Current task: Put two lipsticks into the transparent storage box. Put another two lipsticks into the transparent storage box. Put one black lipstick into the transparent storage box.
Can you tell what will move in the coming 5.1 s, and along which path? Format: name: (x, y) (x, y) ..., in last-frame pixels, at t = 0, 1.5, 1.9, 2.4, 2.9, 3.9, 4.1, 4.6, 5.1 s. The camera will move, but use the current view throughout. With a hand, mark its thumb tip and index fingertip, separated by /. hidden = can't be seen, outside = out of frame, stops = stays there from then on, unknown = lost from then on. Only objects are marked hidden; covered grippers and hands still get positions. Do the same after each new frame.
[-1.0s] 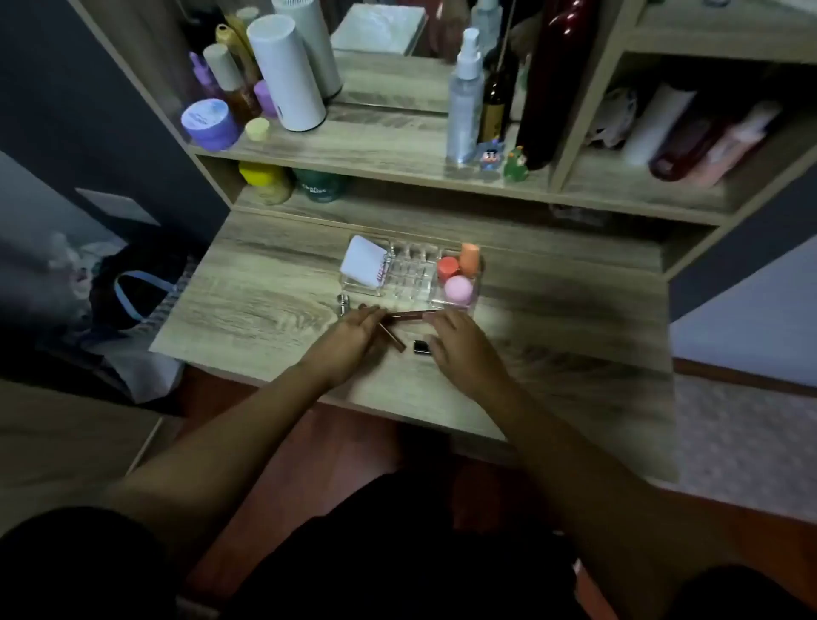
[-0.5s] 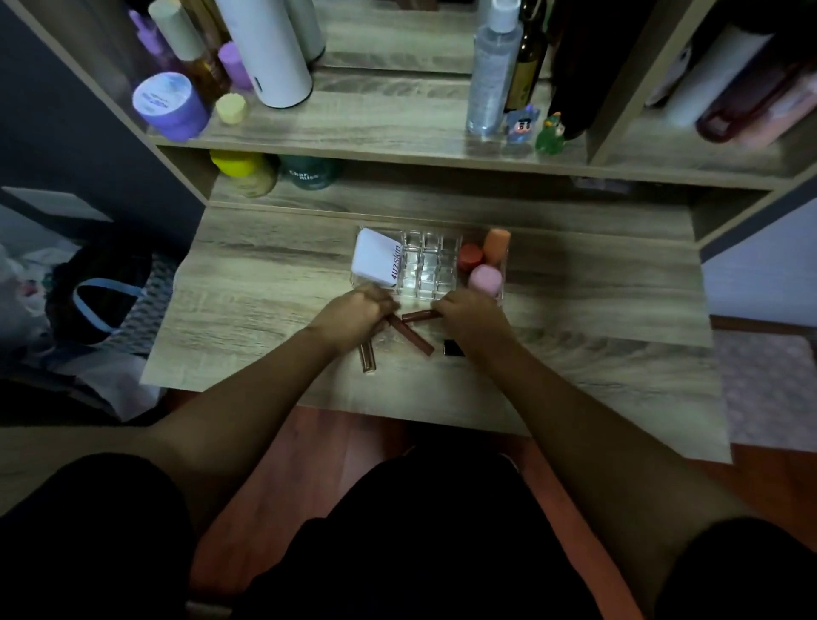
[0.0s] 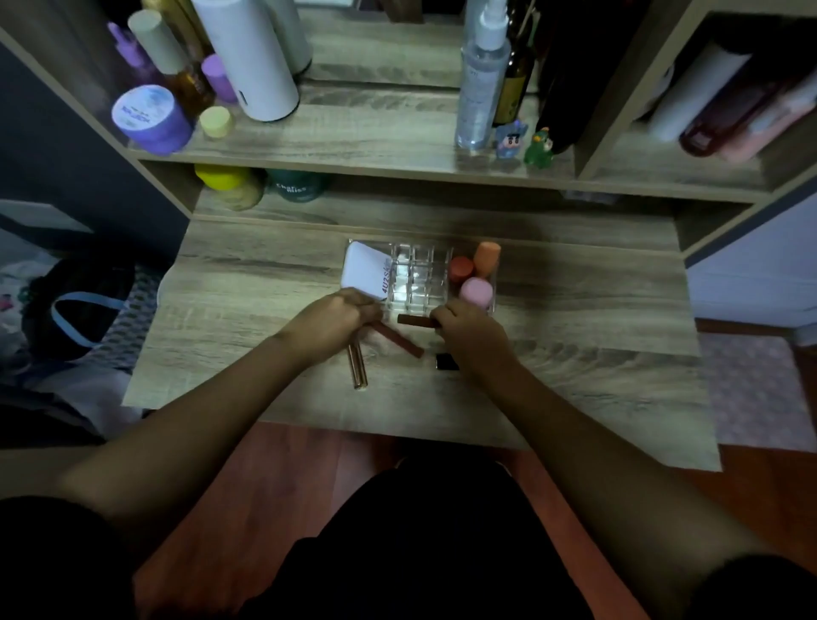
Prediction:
slim brown lipstick: (396, 337) (401, 246) stops
slim brown lipstick: (419, 321) (425, 248) stops
gold lipstick with silver cap: (357, 364) (357, 364) (357, 364) (356, 371) (353, 334) (388, 250) (394, 260) (395, 266) (398, 268)
dark red lipstick: hidden (473, 340) (473, 340) (473, 343) (471, 341) (443, 247) (441, 253) stops
left hand: (372, 323)/(388, 307) (402, 251)/(401, 242) (400, 255)/(398, 232) (363, 330)/(350, 328) (366, 343)/(349, 339) (396, 269)/(387, 254) (397, 275)/(391, 264) (398, 277)/(385, 254) (332, 310)/(315, 289)
right hand: (443, 325)/(435, 314) (429, 264)/(423, 250) (427, 266)/(425, 245) (480, 332)/(488, 322) (475, 342)/(478, 335) (444, 259)/(444, 238) (442, 264)/(440, 245) (455, 283)/(455, 259) (447, 355)/(452, 339)

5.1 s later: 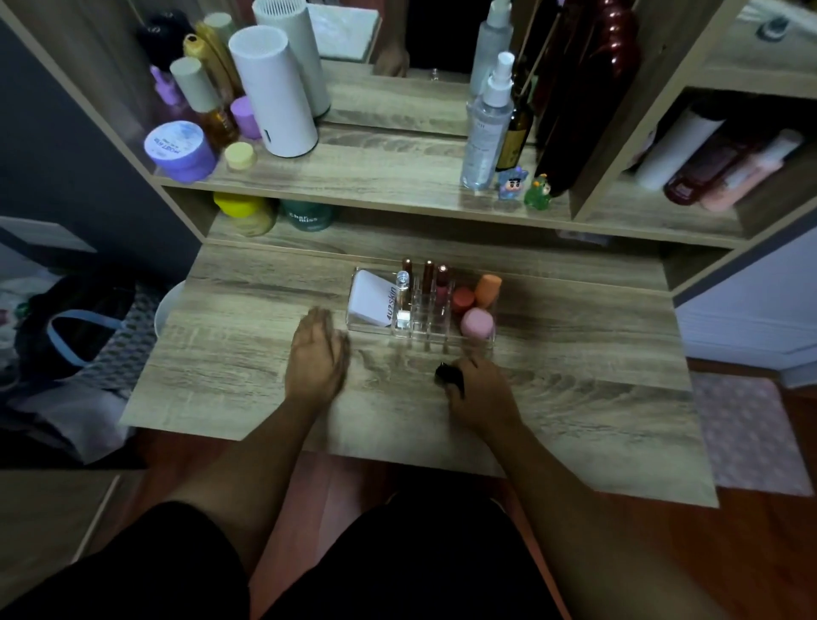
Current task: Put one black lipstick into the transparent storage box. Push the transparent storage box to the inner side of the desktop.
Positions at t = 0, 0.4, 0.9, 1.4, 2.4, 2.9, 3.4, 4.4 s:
black lipstick: (449, 376) (435, 296) (428, 299) (421, 299) (441, 298) stops
transparent storage box: (423, 312) (423, 312) (423, 312) (423, 312) (422, 313) (421, 311) (453, 313) (553, 313)
left hand: (338, 333)/(322, 312) (344, 346)/(322, 320) (345, 347)/(322, 320) (345, 346)/(322, 320) (363, 335)/(347, 313) (366, 331)/(356, 302) (400, 334)/(390, 308) (495, 331)/(483, 306)
right hand: (449, 381)/(454, 366) (428, 308)/(438, 294) (428, 310)/(428, 293) (431, 312)/(429, 293) (449, 348)/(496, 328) (468, 346)/(486, 326) (499, 348)/(516, 335) (609, 348)/(612, 337)

